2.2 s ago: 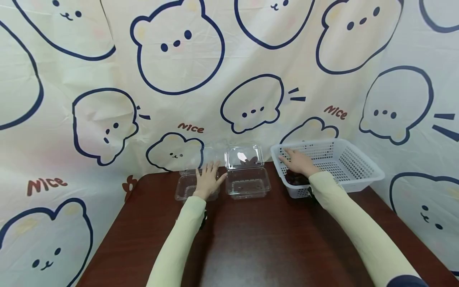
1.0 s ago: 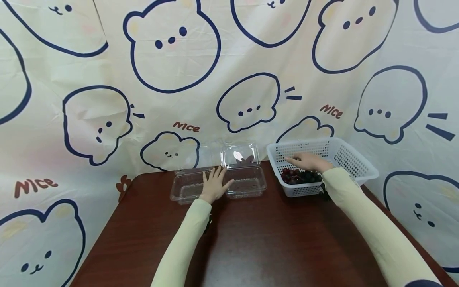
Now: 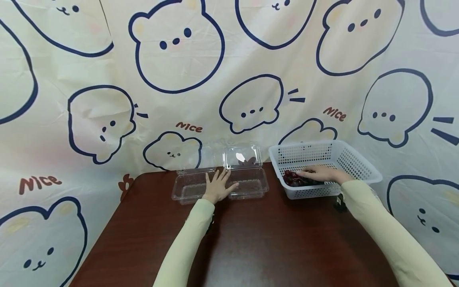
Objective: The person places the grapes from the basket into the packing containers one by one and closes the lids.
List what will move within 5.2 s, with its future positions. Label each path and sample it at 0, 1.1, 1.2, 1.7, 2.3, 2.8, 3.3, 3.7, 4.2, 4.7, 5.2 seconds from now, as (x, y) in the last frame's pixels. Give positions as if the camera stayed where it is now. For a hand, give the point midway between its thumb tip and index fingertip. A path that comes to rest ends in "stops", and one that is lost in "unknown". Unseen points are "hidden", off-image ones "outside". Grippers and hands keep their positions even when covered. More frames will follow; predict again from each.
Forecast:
bunch of dark blue-black grapes: (311, 182) (309, 177) (309, 177) (310, 176) (311, 174) (311, 172) (310, 171) stops
right hand: (296, 172) (303, 175) (303, 175) (304, 175) (306, 170) (309, 165) (308, 163) (309, 161) (309, 159) stops

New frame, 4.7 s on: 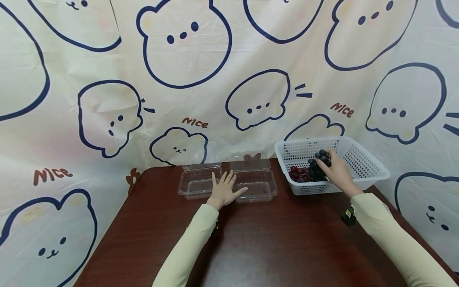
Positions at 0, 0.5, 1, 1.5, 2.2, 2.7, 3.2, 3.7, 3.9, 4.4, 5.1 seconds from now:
bunch of dark blue-black grapes: (318, 165) (317, 164) (316, 162) (315, 161) (315, 158) (312, 153) (306, 149) (300, 146) (295, 147) (282, 153) (271, 163)
right hand: (316, 155) (315, 153) (314, 150) (313, 148) (314, 144) (313, 137) (306, 132) (298, 129) (292, 130) (278, 137) (265, 148)

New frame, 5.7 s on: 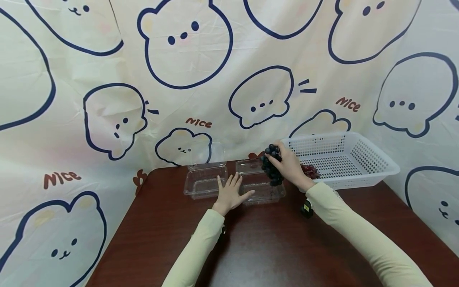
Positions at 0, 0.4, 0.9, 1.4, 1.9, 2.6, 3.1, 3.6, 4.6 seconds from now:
bunch of dark blue-black grapes: (271, 165) (269, 168) (269, 169) (271, 172) (271, 174) (271, 177) (269, 180) (266, 183) (260, 184)
right hand: (264, 151) (262, 154) (262, 155) (263, 156) (265, 158) (265, 163) (261, 168) (255, 174) (251, 177)

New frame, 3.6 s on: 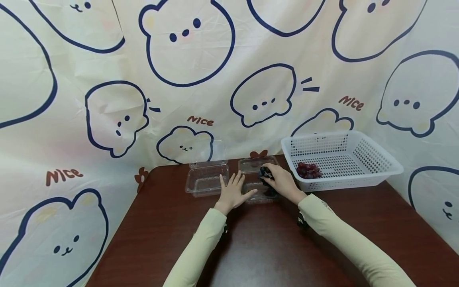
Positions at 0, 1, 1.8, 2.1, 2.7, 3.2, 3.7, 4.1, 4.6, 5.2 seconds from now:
bunch of dark blue-black grapes: (268, 182) (261, 183) (259, 187) (258, 187) (257, 187) (257, 186) (257, 187) (264, 186) stops
right hand: (256, 173) (252, 175) (249, 182) (248, 183) (246, 185) (246, 182) (246, 179) (247, 176) (249, 172) (258, 165)

